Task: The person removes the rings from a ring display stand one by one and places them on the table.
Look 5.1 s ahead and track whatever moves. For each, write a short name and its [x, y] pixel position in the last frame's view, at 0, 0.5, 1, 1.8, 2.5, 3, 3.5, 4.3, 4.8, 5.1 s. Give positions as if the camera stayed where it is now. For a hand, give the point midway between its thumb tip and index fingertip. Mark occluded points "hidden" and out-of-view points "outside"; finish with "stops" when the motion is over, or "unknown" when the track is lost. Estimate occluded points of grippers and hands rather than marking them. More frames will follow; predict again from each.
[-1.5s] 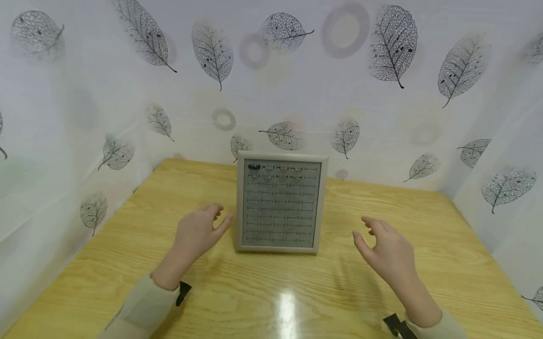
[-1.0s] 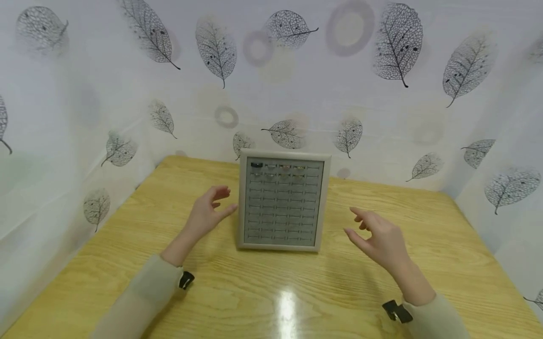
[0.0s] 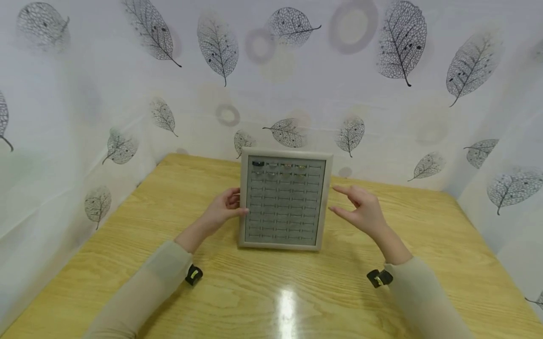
thin gold ring: [300, 167] [300, 167] [300, 167] [300, 167] [299, 167] [300, 167] [304, 170] [334, 188] [343, 194] [346, 201]
right hand: [333, 199] [323, 182] [311, 170] [300, 168] [301, 167] [302, 168] [306, 171] [338, 191] [344, 196] [347, 204]

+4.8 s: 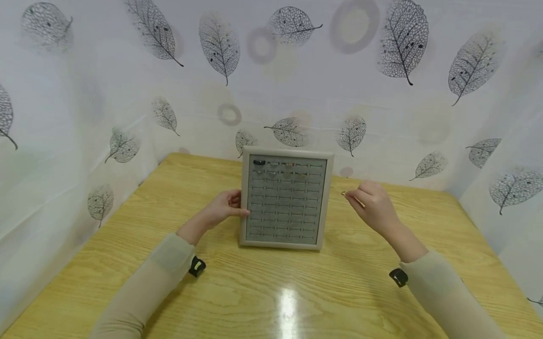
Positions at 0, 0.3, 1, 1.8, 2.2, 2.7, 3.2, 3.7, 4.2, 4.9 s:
thin gold ring: [344, 193] [347, 200] [350, 218] [344, 229] stops
right hand: [345, 195] [348, 203] [350, 221] [344, 231] [345, 235] [345, 233] [344, 215] [337, 203] [325, 193] [308, 180]

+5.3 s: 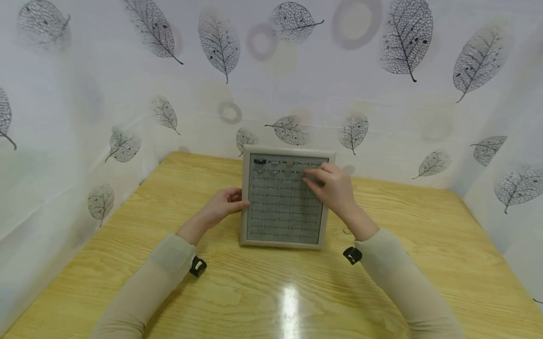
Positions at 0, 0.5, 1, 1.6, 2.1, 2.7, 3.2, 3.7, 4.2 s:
thin gold ring: [301, 172] [302, 173] [302, 173] [303, 173] [304, 175] [308, 176] [316, 179] [330, 184] [349, 195]
right hand: [304, 176] [303, 175] [303, 174] [304, 175] [306, 176] [309, 177] [319, 182] [334, 188] [353, 199]

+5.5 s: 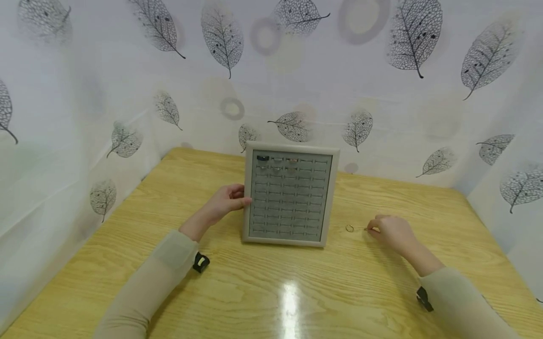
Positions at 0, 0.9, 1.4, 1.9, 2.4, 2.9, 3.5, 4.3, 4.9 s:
right hand: [369, 232] [369, 234] [371, 230] [367, 219] [352, 197] [333, 186] [312, 175] [296, 164] [292, 162]

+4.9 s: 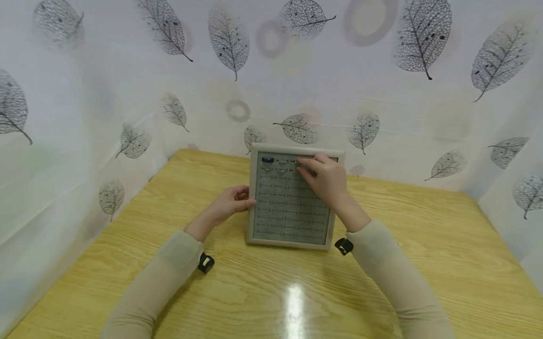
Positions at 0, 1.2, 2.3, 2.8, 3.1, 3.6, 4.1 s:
rose gold ring: [297, 163] [297, 163] [321, 177] [344, 191] [354, 204] [355, 229] [354, 241]
right hand: [296, 164] [298, 162] [323, 180] [346, 195] [356, 209] [358, 232] [355, 244]

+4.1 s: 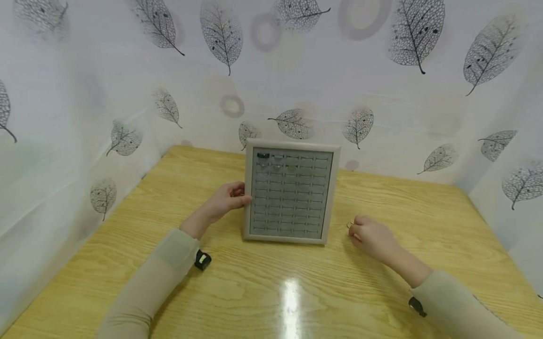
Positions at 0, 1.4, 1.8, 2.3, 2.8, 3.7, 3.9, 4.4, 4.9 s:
right hand: [351, 238] [351, 230] [344, 213] [325, 196] [303, 181] [292, 168] stops

